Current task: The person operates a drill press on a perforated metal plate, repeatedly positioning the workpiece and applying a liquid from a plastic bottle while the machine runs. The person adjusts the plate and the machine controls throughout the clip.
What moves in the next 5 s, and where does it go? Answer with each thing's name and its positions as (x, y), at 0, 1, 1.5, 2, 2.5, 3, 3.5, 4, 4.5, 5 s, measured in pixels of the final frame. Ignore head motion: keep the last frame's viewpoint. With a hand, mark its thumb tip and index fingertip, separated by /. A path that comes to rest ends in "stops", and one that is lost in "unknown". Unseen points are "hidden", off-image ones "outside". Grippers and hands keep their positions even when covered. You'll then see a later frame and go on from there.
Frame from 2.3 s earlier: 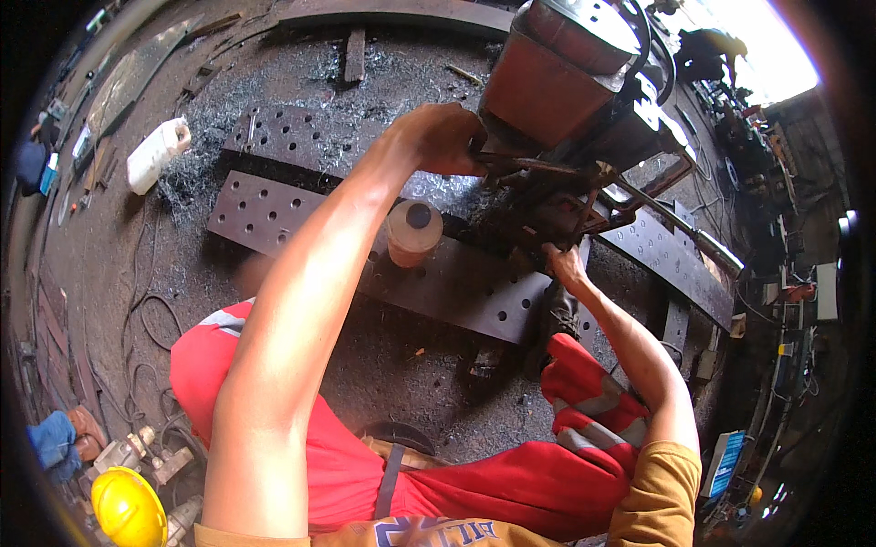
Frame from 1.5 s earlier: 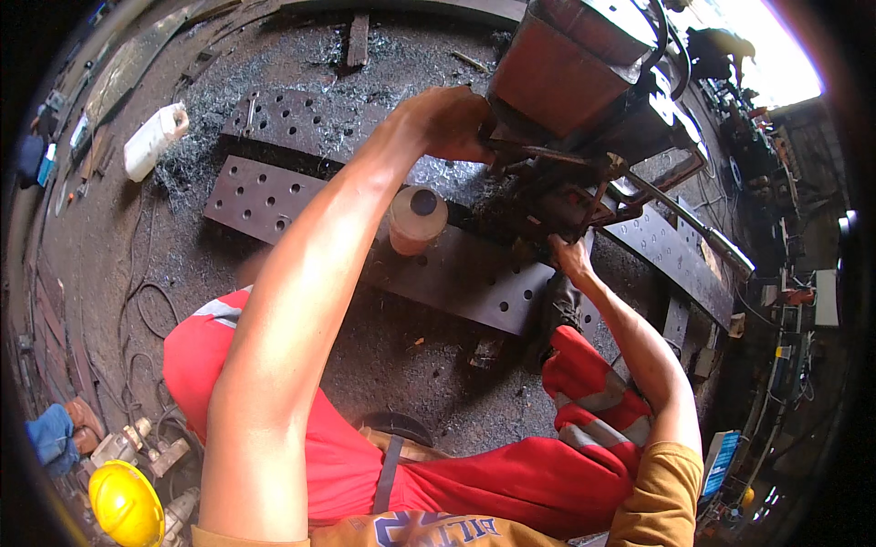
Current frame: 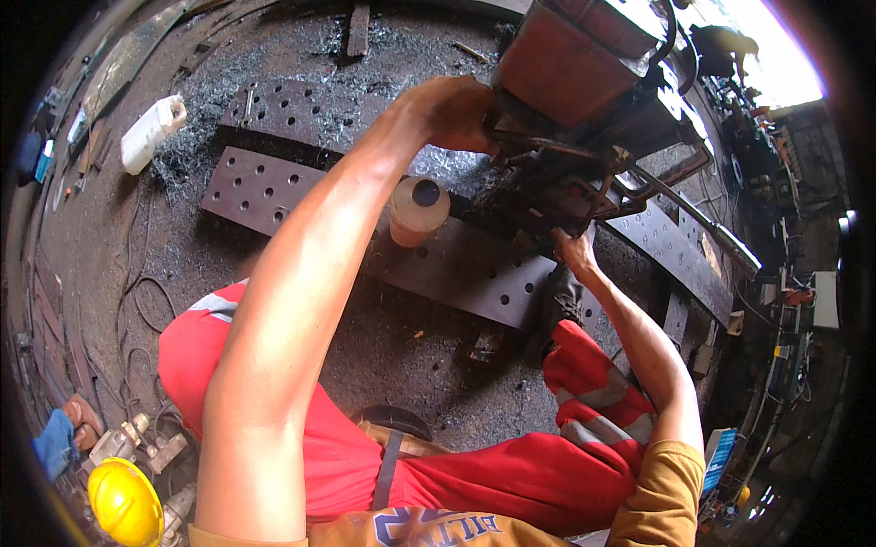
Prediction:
right hand: (552, 230)/(557, 230) (552, 228)/(556, 233) (550, 230)/(555, 224) (555, 231)/(560, 229) (555, 229)/(559, 231) (557, 229)/(560, 235) (558, 228)/(562, 229) (557, 230)/(560, 224) (558, 229)/(562, 223) (522, 315)/(523, 293)

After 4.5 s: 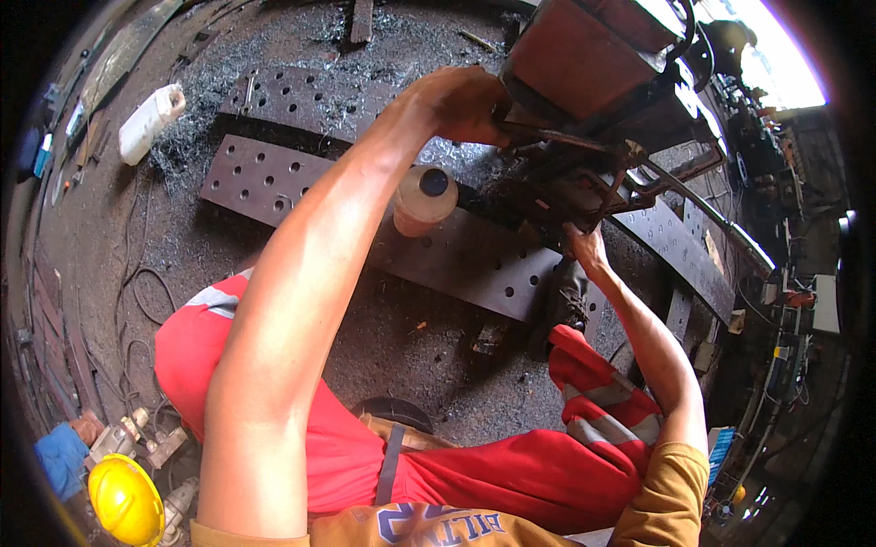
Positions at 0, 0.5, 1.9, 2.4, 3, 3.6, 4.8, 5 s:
plastic bottle with blue cap: (426, 200) (426, 200) (433, 245) stops
left hand: (504, 138)/(495, 118) (507, 144)/(498, 124) (491, 141)/(478, 123) stops
right hand: (569, 223)/(572, 217) (531, 309)/(531, 287) (425, 232)/(431, 225) (426, 236)/(432, 230) stops

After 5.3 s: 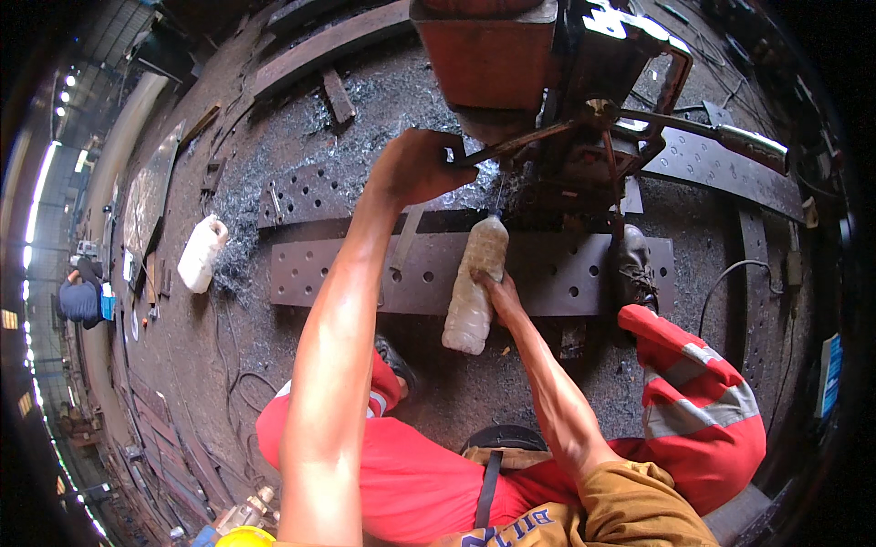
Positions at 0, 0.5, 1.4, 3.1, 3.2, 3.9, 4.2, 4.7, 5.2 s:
plastic bottle with blue cap: (476, 284) (478, 284) (451, 247) (479, 289) stops
right hand: (476, 273)/(482, 263) (477, 273)/(481, 263) (442, 279)/(469, 234) (486, 263)/(486, 262) stops

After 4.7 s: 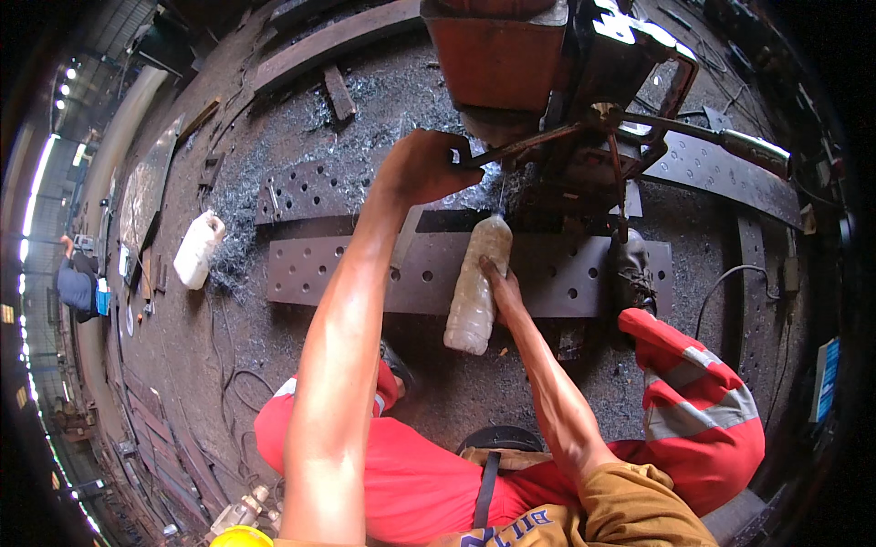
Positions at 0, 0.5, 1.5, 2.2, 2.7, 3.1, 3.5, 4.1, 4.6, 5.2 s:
plastic bottle with blue cap: (479, 283) (480, 283) (457, 257) (456, 268) stops
three-spoke metal drill feed handle: (605, 116) (607, 116) (605, 117) (586, 119) (593, 127) (587, 125) (609, 123) (603, 117) (609, 115) (612, 116)
right hand: (484, 260)/(484, 259) (485, 259)/(487, 258) (448, 282)/(471, 237) (579, 263)/(580, 258) (603, 244)/(609, 245) (593, 218)/(605, 233) (605, 222)/(614, 232) (604, 219)/(613, 229) (610, 220)/(616, 230) (611, 221)/(620, 231)

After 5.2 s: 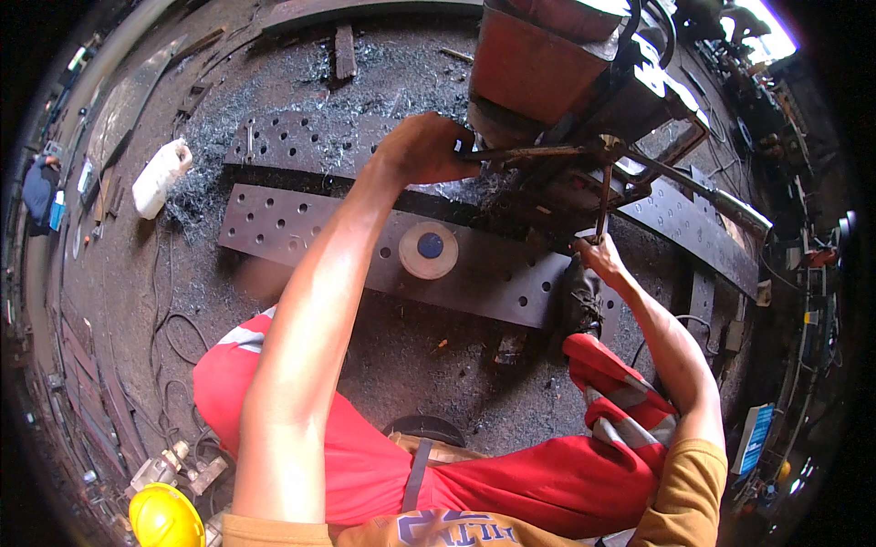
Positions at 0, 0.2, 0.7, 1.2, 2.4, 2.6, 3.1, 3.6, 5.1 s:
left hand: (471, 166)/(460, 156) (469, 166)/(460, 155) (472, 168)/(462, 153) (473, 168)/(462, 155) (476, 170)/(467, 152) (475, 170)/(466, 152) (476, 169)/(464, 151) (503, 138)/(484, 112) (473, 172)/(469, 162)
right hand: (576, 243)/(582, 255) (576, 243)/(584, 253) (576, 243)/(584, 249) (577, 242)/(583, 255) (703, 182)/(724, 179) (698, 203)/(721, 185) (706, 208)/(719, 194) (699, 233)/(713, 239) (717, 209)/(724, 184)

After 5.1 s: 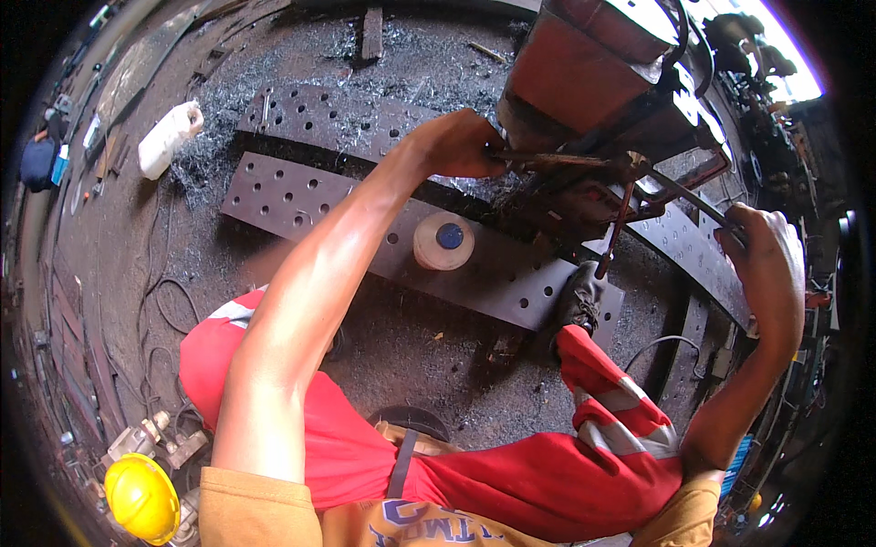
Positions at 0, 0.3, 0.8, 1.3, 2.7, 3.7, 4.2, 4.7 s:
left hand: (498, 168)/(494, 158) (504, 165)/(494, 158) (504, 166)/(497, 157) (502, 168)/(496, 158) (504, 167)/(499, 154) (557, 115)/(557, 86) (491, 118)/(499, 114) (486, 164)/(472, 161)
right hand: (730, 237)/(739, 216) (732, 237)/(740, 216) (733, 238)/(742, 217) (730, 237)/(739, 210) (733, 231)/(745, 204) (703, 259)/(711, 264) (707, 251)/(720, 260) (726, 226)/(740, 215)

